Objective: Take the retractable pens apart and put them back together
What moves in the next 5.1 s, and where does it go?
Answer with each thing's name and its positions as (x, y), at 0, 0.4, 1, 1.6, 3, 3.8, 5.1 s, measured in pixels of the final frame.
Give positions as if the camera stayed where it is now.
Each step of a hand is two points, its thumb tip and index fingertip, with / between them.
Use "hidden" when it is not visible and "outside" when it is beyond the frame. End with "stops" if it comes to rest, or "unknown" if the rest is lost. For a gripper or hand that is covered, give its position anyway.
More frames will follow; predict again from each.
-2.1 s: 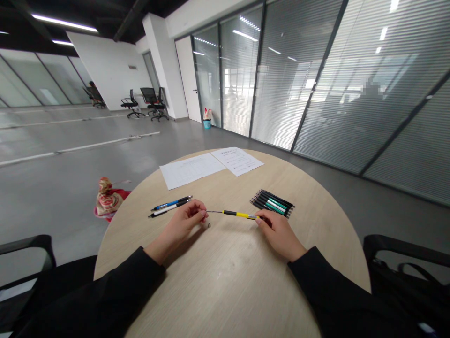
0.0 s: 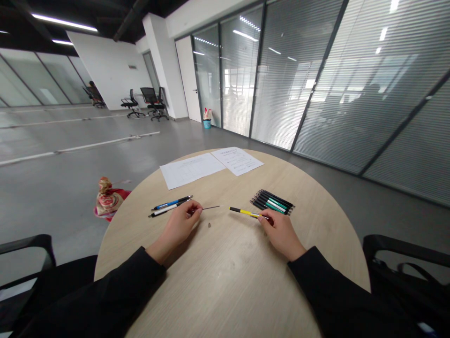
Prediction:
yellow pen barrel with black grip: (245, 212) (238, 219) stops
thin ink refill: (209, 207) (219, 215) (224, 223) (230, 230) (231, 230) (231, 230) (233, 237)
left hand: (202, 210)/(202, 214) (209, 216)/(208, 219) (214, 222)/(214, 227) (218, 227)/(218, 232) (205, 213)/(205, 216) (196, 213)/(198, 217) (221, 231)/(218, 235)
right hand: (259, 217)/(257, 220) (251, 224)/(250, 231) (251, 227)/(252, 232) (246, 233)/(243, 238) (246, 236)/(246, 241) (254, 225)/(254, 232) (255, 230)/(253, 232)

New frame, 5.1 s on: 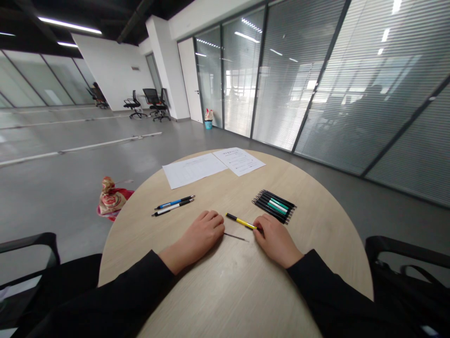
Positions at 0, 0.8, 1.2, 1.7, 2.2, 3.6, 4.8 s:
yellow pen barrel with black grip: (241, 222) (244, 219) (247, 211) (246, 211) (246, 211) (242, 219) (238, 225)
thin ink refill: (236, 237) (227, 218) (217, 207) (219, 209) (219, 208) (220, 215) hidden
left hand: (223, 231)/(220, 235) (213, 222)/(215, 228) (207, 217)/(208, 221) (207, 218)/(208, 224) (208, 218)/(209, 222) (215, 221)/(219, 216) (217, 222)/(218, 227)
right hand: (258, 230)/(255, 231) (259, 227)/(256, 229) (261, 223)/(257, 222) (261, 223)/(256, 221) (262, 222)/(257, 220) (259, 224)/(253, 224) (254, 229)/(249, 229)

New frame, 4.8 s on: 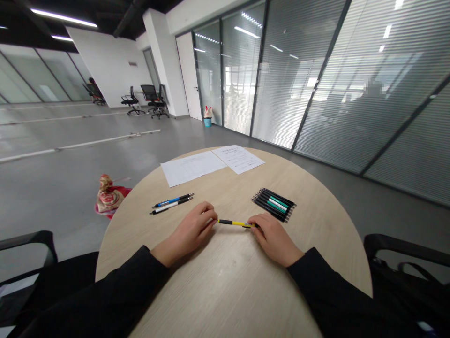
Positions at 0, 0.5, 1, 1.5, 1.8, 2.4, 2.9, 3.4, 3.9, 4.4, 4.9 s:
left hand: (215, 220)/(216, 225) (217, 220)/(216, 227) (206, 214)/(215, 215) (208, 218)/(212, 221) (204, 216)/(204, 220) (209, 215)/(209, 219) (211, 217)/(211, 221) (211, 218)/(211, 221) (211, 220)/(212, 225) (212, 219)/(213, 222) (216, 221)/(216, 224)

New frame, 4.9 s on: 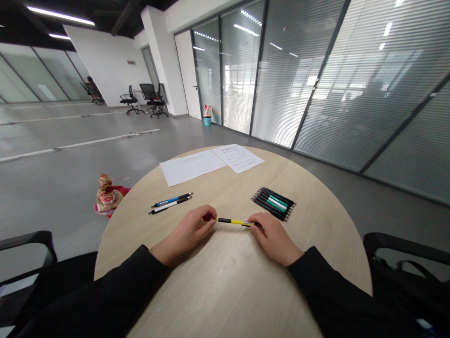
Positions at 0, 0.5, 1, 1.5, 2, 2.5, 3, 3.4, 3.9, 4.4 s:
left hand: (215, 221)/(215, 223) (213, 217)/(213, 220) (215, 219)/(214, 224) (216, 221)/(215, 227) (217, 221)/(216, 223) (213, 220)/(210, 223) (214, 221)/(207, 224) (213, 221)/(207, 225) (217, 222)/(206, 230) (214, 213)/(212, 222)

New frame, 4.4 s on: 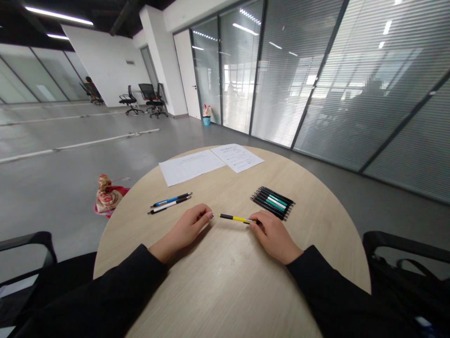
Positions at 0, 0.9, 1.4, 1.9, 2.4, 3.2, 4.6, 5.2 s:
yellow pen barrel with black grip: (237, 218) (235, 221) (235, 222) (234, 226) (235, 227) (236, 224) (235, 219) (234, 218)
small metal pen tip cone: (211, 215) (214, 219) (214, 220) (213, 224) (214, 226) (215, 223) (214, 219) (215, 218)
left hand: (213, 213)/(211, 221) (216, 216)/(212, 228) (217, 219)/(212, 227) (215, 227)/(213, 228) (216, 230)/(213, 230) (218, 226)/(216, 224) (217, 223)/(212, 226) (218, 216)/(214, 226)
right hand: (251, 223)/(249, 225) (250, 224)/(247, 226) (249, 225)/(246, 228) (248, 228)/(245, 231) (249, 227)/(249, 235) (249, 224)/(249, 230) (253, 219)/(252, 226) (254, 219)/(250, 220)

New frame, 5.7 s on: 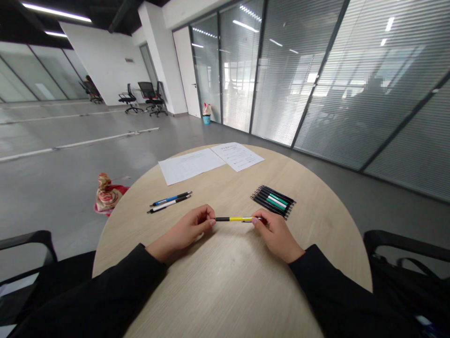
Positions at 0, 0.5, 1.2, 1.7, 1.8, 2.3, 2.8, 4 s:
yellow pen barrel with black grip: (234, 219) (235, 218) (235, 219) (235, 218) (235, 218) (234, 219) (227, 221) (227, 229)
small metal pen tip cone: (214, 219) (214, 219) (214, 220) (215, 219) (215, 220) (214, 219) (210, 209) (222, 204)
left hand: (219, 221)/(213, 224) (218, 215)/(213, 233) (218, 218)/(212, 232) (219, 221)/(212, 230) (218, 220)/(213, 228) (217, 220)/(212, 227) (212, 210)/(209, 215) (230, 229)/(221, 237)
right hand: (253, 219)/(252, 225) (255, 217)/(251, 221) (254, 217)/(250, 220) (254, 218)/(251, 219) (254, 218)/(251, 220) (253, 219)/(251, 225) (247, 237)/(234, 224) (229, 258)/(228, 262)

